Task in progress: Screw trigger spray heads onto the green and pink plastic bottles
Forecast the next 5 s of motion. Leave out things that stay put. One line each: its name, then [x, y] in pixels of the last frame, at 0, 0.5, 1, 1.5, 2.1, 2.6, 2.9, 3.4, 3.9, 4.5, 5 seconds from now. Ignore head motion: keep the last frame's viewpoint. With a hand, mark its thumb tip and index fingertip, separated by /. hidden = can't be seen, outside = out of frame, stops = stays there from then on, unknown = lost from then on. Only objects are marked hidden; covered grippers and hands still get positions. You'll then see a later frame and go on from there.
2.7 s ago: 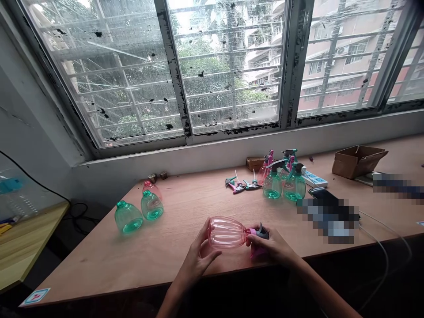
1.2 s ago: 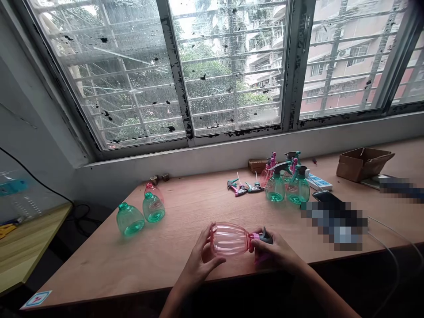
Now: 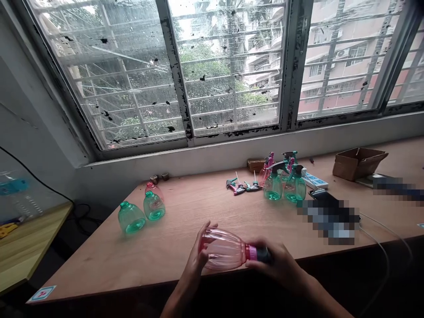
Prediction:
pink plastic bottle: [223, 249] [219, 258] [220, 266] [216, 270] [248, 233] [288, 207] [287, 200] [283, 198] stops
pink and grey trigger spray head: [261, 254] [257, 261] [263, 263] [260, 268] [258, 194] [295, 181] [292, 176] stops
green plastic bottle: [154, 207] [154, 207] [154, 207] [154, 207] [154, 207] [154, 207] [154, 207] [154, 207] [168, 216] [213, 249] [217, 243]
teal and grey trigger spray head: [252, 187] [252, 187] [252, 187] [252, 187] [252, 187] [252, 187] [252, 187] [252, 187] [252, 187] [248, 192] [238, 222]
left hand: [208, 251]/[211, 223] [223, 277]/[212, 236] [219, 307]/[211, 238] [198, 258]/[202, 244] [240, 266]/[232, 235] [234, 287]/[240, 254] [227, 286]/[233, 255] [156, 203]/[147, 193] [174, 204]/[167, 197] [220, 252]/[206, 229] [226, 257]/[209, 229]
right hand: [247, 262]/[247, 247] [244, 248]/[248, 271] [246, 258]/[249, 271] [244, 270]/[246, 268] [253, 246]/[257, 216] [281, 211]/[295, 194] [275, 204]/[296, 191] [245, 224]/[251, 202] [242, 200]/[243, 194] [239, 200]/[239, 193] [238, 229]/[237, 218]

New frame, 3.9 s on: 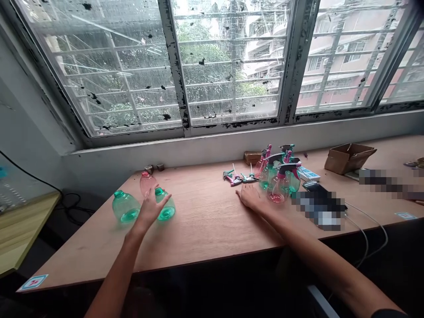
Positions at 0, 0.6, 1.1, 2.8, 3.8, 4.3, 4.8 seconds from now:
green plastic bottle: [164, 205] [212, 236] [214, 230] [223, 222] [225, 222] [222, 217] [220, 216]
teal and grey trigger spray head: [248, 179] [245, 182] [235, 211] hidden [235, 189] [240, 183] [249, 194]
left hand: [171, 193]/[163, 186] [218, 239]/[204, 217] [224, 244]/[207, 218] [223, 236]/[213, 211] [230, 244]/[216, 217] [223, 247]/[207, 216] unknown
right hand: [238, 191]/[239, 185] [235, 191]/[236, 184] [234, 217]/[234, 207] unknown

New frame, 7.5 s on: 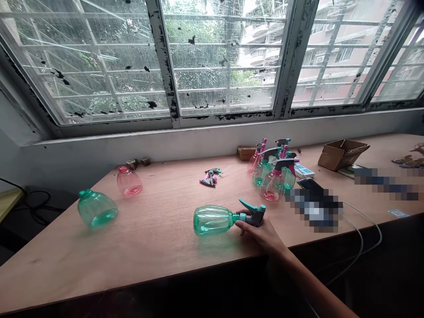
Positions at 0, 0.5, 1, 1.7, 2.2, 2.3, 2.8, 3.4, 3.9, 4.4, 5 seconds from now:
green plastic bottle: [214, 220] [214, 220] [213, 220] [216, 231] stops
right hand: [236, 222]/[235, 215] [237, 223]/[235, 215] [236, 223]/[235, 217] [240, 227]/[239, 217] [238, 228]/[238, 223] stops

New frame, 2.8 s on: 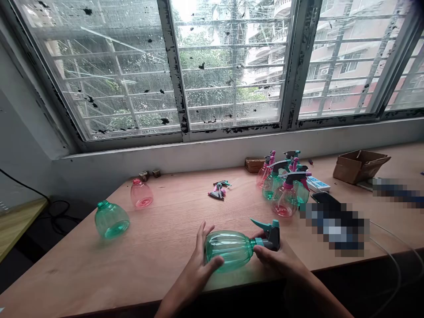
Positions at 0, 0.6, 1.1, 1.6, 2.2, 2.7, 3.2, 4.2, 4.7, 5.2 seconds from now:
left hand: [222, 256]/[205, 222] [221, 255]/[204, 222] [218, 248]/[210, 224] [215, 245]/[208, 223] [222, 254]/[207, 222] [227, 262]/[209, 222] [223, 253]/[208, 223] [227, 264]/[209, 224] [230, 269]/[210, 224] [231, 274]/[211, 224]

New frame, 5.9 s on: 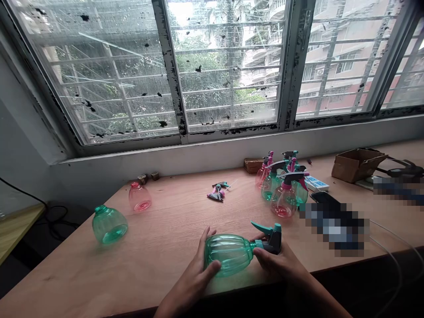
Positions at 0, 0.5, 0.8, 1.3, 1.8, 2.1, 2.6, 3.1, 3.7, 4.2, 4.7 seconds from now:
left hand: [220, 259]/[210, 226] [218, 256]/[209, 226] [233, 283]/[209, 226] [232, 285]/[209, 226] [232, 285]/[208, 226] [219, 258]/[209, 226] [214, 252]/[208, 227] [218, 259]/[210, 227] [216, 254]/[208, 226] [219, 259]/[209, 226] [218, 257]/[208, 225]

